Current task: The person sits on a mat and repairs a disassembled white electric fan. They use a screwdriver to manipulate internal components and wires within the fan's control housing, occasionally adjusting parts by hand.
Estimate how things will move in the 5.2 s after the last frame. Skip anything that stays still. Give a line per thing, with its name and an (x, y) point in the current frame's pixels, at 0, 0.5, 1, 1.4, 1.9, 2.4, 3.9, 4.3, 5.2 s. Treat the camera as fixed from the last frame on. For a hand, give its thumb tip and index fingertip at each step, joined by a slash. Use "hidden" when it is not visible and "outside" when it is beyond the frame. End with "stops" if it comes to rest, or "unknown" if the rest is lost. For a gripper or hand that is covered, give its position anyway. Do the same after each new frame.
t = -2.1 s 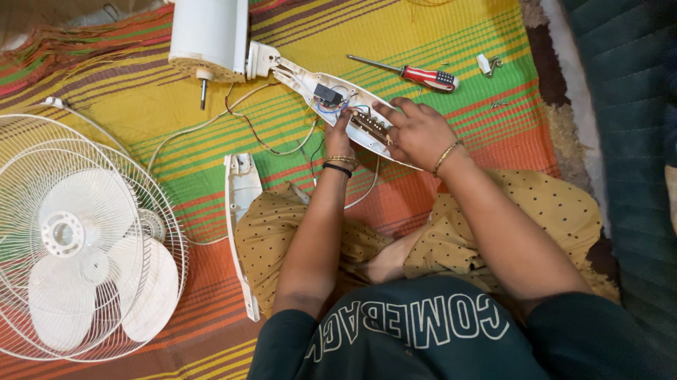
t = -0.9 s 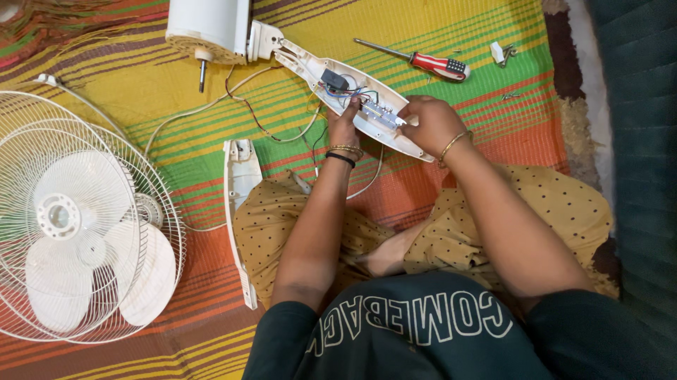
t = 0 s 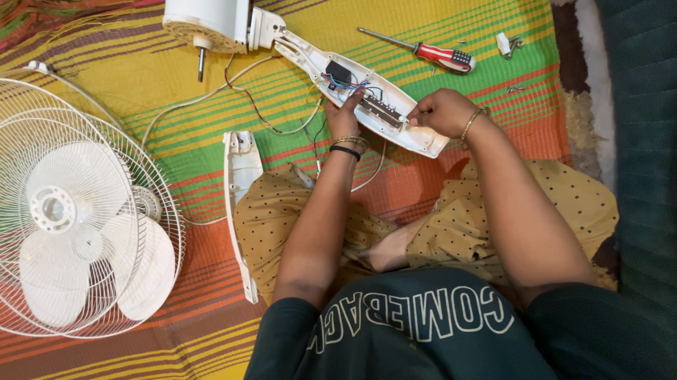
white fan control housing with button holes: (368, 100) (368, 102) (365, 99) (347, 83) (322, 90) (328, 77) (347, 187) (287, 176) (290, 188)
push-button switch assembly with wires: (381, 111) (380, 116) (379, 115) (365, 105) (342, 108) (344, 101) (390, 37) (360, 28) (328, 77)
left hand: (359, 91)/(348, 88) (359, 94)/(350, 87) (358, 95)/(348, 92) (345, 97)/(350, 81) (318, 85)/(337, 62) (323, 87)/(329, 74) (331, 170)/(339, 148) (272, 172)/(264, 144) (275, 181)/(281, 151)
right hand: (413, 124)/(413, 122) (409, 130)/(410, 124) (409, 130)/(406, 127) (389, 134)/(388, 125) (329, 197)/(319, 185) (362, 142)/(360, 116) (408, 32)/(399, 25) (374, 40)/(365, 39) (346, 78)/(342, 86)

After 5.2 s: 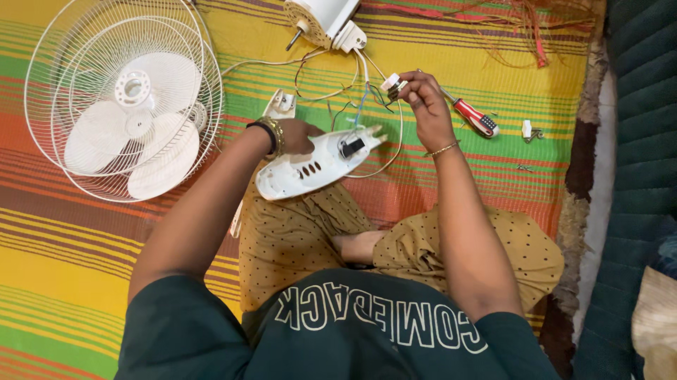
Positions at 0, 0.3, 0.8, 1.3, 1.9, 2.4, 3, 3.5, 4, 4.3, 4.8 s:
white fan control housing with button holes: (316, 165) (326, 150) (348, 128) (352, 138) (358, 145) (361, 149) (357, 146) (370, 163) (372, 148) (379, 148) (387, 163)
push-button switch assembly with wires: (395, 87) (365, 108) (347, 134) (343, 143) (359, 144) (365, 143) (361, 125) (360, 133) (368, 117) (390, 105) (399, 116)
left hand: (309, 151)/(325, 134) (328, 138)/(328, 118) (348, 113)/(345, 111) (347, 115)/(348, 131) (367, 129)/(364, 129) (368, 128)/(361, 131) (349, 137)/(342, 127) (364, 168)/(348, 155) (366, 159)/(347, 138) (371, 160)/(354, 138) (381, 170)/(368, 152)
right hand: (408, 94)/(402, 98) (379, 120)/(374, 122) (356, 148)/(349, 149) (341, 146)/(335, 148) (415, 105)/(410, 101) (379, 82)/(377, 82) (395, 73)/(396, 70) (385, 83)/(385, 77) (372, 78)/(388, 58) (407, 74)/(422, 51) (394, 84)/(413, 54)

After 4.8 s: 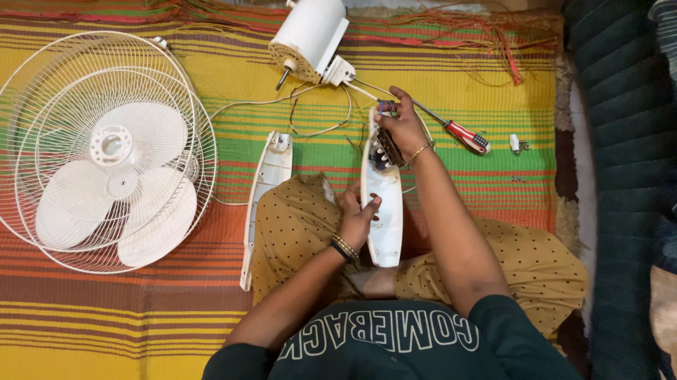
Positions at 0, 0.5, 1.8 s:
push-button switch assembly with wires: (386, 147) (400, 140) (384, 148)
left hand: (378, 200)/(361, 184) (379, 215)/(361, 188) (372, 198)/(349, 179)
right hand: (377, 119)/(390, 90) (399, 112)/(397, 98) (376, 119)/(371, 105)

